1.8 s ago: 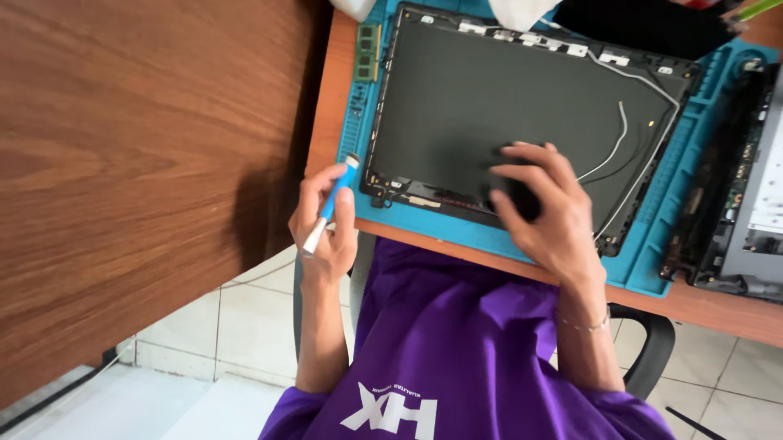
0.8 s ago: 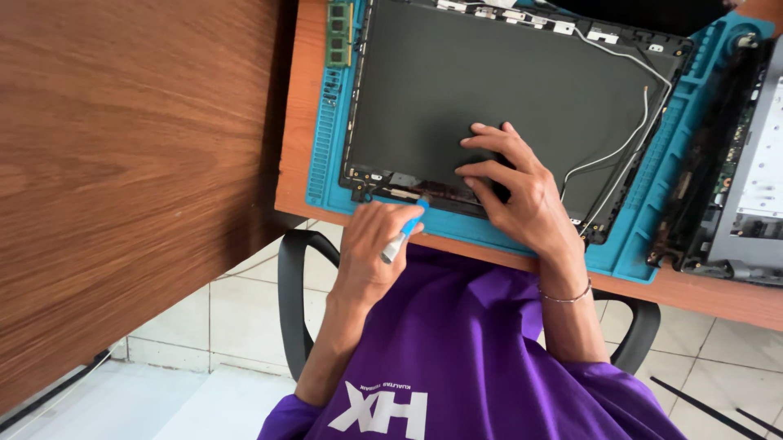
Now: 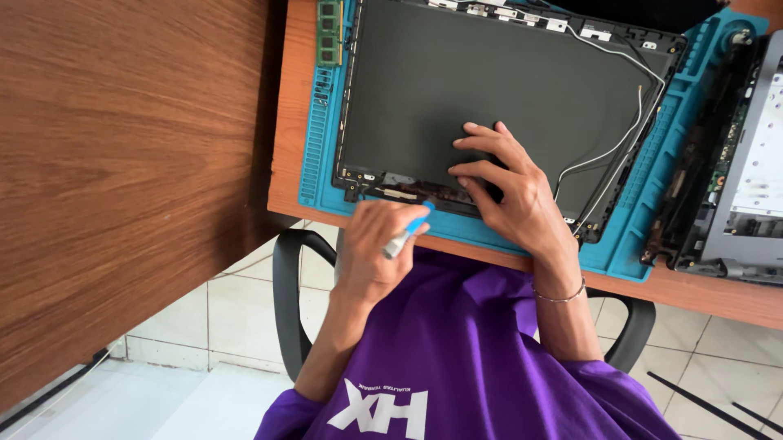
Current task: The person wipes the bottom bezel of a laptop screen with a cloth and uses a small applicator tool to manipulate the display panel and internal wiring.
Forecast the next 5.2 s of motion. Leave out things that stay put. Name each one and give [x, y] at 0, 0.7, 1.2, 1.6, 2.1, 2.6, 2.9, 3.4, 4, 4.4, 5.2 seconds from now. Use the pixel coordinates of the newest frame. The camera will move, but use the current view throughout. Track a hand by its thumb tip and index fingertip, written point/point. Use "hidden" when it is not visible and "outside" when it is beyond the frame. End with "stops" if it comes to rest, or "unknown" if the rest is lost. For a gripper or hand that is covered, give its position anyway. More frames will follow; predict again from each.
blue and silver applicator tool: [409, 229] [426, 231] [441, 228] [451, 230] [479, 246] [473, 257] [476, 256] [476, 247] [439, 234] [428, 247] [431, 242]
left hand: [424, 225]/[420, 211] [444, 226]/[441, 213] [457, 220]/[456, 209] [468, 223]/[465, 213] [494, 239]/[493, 228] [487, 242]/[490, 235] [485, 244]/[490, 236] [494, 239]/[494, 225] [454, 222]/[451, 209] [438, 236]/[439, 227] [441, 232]/[441, 223]
right hand: [463, 180]/[455, 172] [480, 183]/[474, 169] [498, 187]/[491, 172] stops

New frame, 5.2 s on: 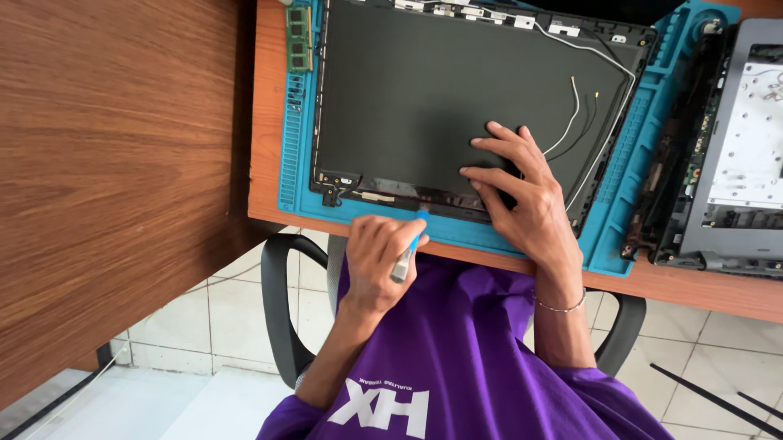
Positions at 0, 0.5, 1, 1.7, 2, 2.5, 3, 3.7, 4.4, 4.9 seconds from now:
blue and silver applicator tool: [411, 243] [411, 245] [419, 235] [389, 230] [390, 233] [382, 241] [367, 242] [351, 240] [331, 256] [290, 222]
left hand: [422, 233]/[419, 224] [430, 232]/[424, 222] [443, 225]/[431, 216] [411, 218]/[401, 213] [415, 223]/[405, 214] [399, 231]/[393, 221] [382, 226]/[373, 218] [366, 224]/[353, 218] [348, 230]/[333, 226] [306, 203]/[295, 202]
right hand: [476, 184]/[465, 171] [477, 183]/[466, 172] [477, 185]/[466, 172] [478, 183]/[467, 172] [478, 183]/[467, 172] [476, 179]/[465, 168] [464, 182]/[457, 169] [429, 193]/[418, 175] stops

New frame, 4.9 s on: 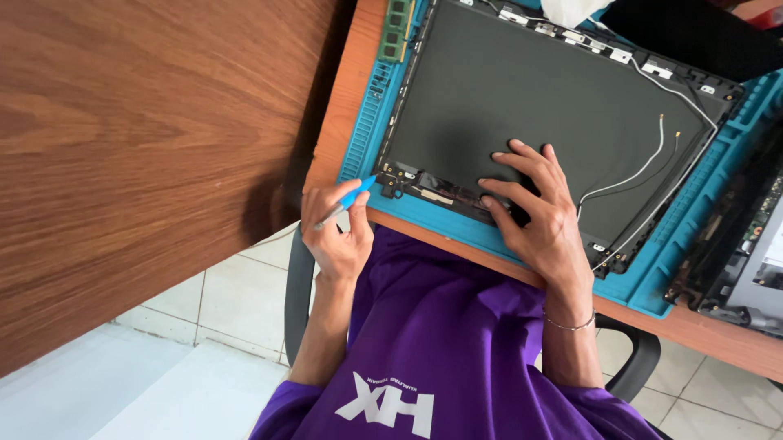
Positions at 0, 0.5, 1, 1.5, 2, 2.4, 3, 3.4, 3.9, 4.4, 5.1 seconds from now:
blue and silver applicator tool: [346, 202] [353, 196] [355, 193] [345, 176] [359, 145] [380, 140] [355, 168] [356, 162] [378, 183] [365, 184] [343, 165]
left hand: [366, 186]/[357, 183] [375, 184]/[366, 176] [374, 185]/[370, 176] [369, 163]/[358, 162] [384, 138]/[373, 135] [396, 137]/[382, 136] [380, 158]/[367, 149] [378, 152]/[365, 146] [394, 168]/[382, 156] [380, 168]/[367, 156] [360, 156]/[360, 134]

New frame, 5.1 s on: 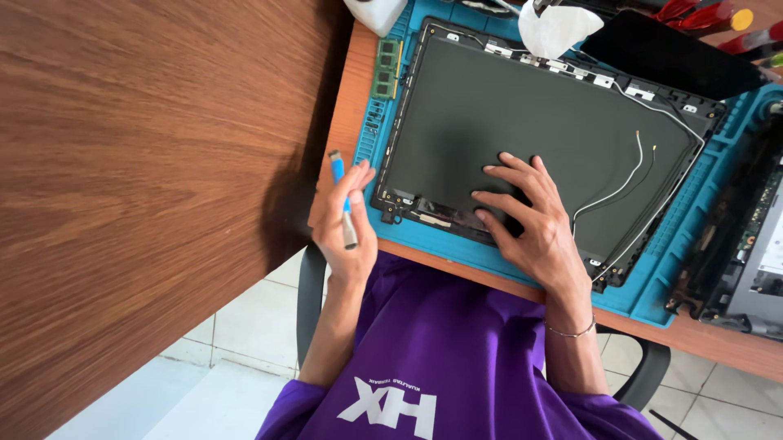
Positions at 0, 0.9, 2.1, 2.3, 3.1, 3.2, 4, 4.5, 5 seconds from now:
blue and silver applicator tool: [343, 199] [343, 188] [369, 175] [372, 157] [377, 148] [376, 137] [384, 82] [396, 41] [413, 34]
left hand: [359, 189]/[358, 169] [361, 183]/[356, 155] [391, 160]/[380, 156] [389, 151]/[379, 142] [395, 140]/[387, 136] [396, 131]/[390, 126] [402, 76]/[395, 74] [411, 35]/[405, 37] [426, 31]/[425, 17]
right hand: [481, 215]/[475, 197] [462, 239]/[463, 203] [458, 215]/[465, 158] [458, 215]/[465, 159] [460, 215]/[466, 158] [459, 215]/[466, 157] [461, 212]/[466, 156] [462, 211]/[465, 156] [472, 194]/[475, 143]

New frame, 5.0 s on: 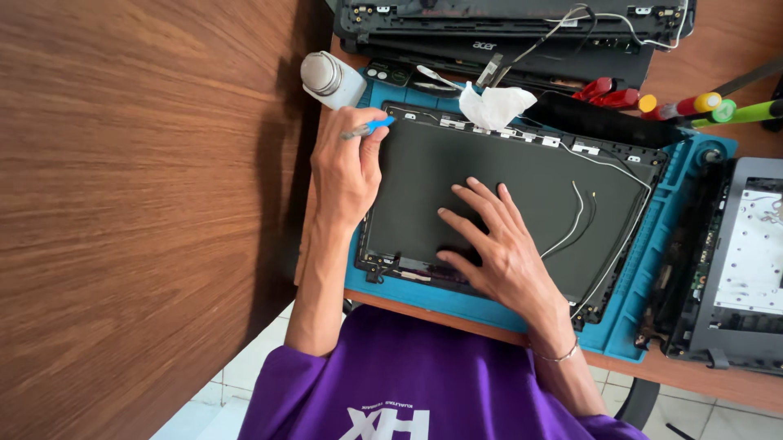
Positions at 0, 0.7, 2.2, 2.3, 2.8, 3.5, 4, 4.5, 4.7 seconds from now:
blue and silver applicator tool: [369, 127] [403, 129] [426, 120] [419, 120] [395, 124] [413, 126] [418, 120] [418, 122] [409, 125]
left hand: [381, 122]/[378, 113] [415, 132]/[418, 105] [436, 120]/[440, 97] [433, 122]/[437, 99] [408, 119]/[409, 102] [425, 128]/[429, 106] [432, 118]/[435, 97] [426, 121]/[429, 98] [423, 121]/[424, 101]
right hand: [442, 256]/[440, 211] [459, 187]/[469, 129] [463, 189]/[474, 133] stops

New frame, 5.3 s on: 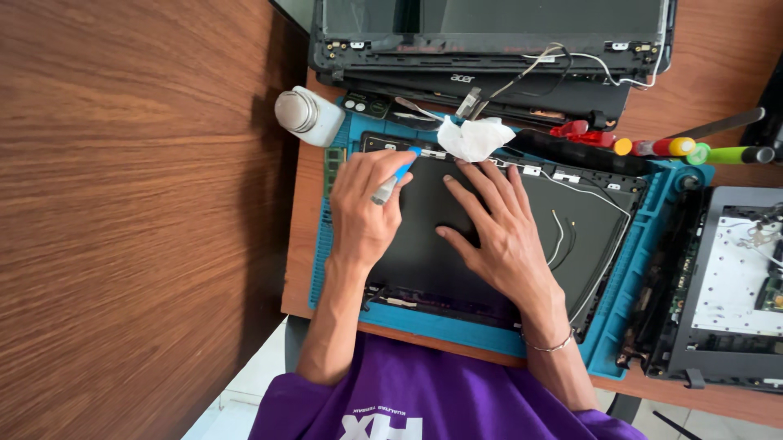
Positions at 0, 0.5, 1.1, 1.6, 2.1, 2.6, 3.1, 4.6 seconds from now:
blue and silver applicator tool: [396, 175] [391, 170] [390, 180] [376, 173] [381, 177] [385, 180] [389, 182] [379, 172]
left hand: [407, 169]/[408, 151] [401, 169]/[401, 149] [401, 177]/[402, 158] [391, 173]/[388, 155] [393, 173]/[391, 156] [394, 175]/[395, 156] [402, 178]/[402, 159] [390, 171]/[390, 150]

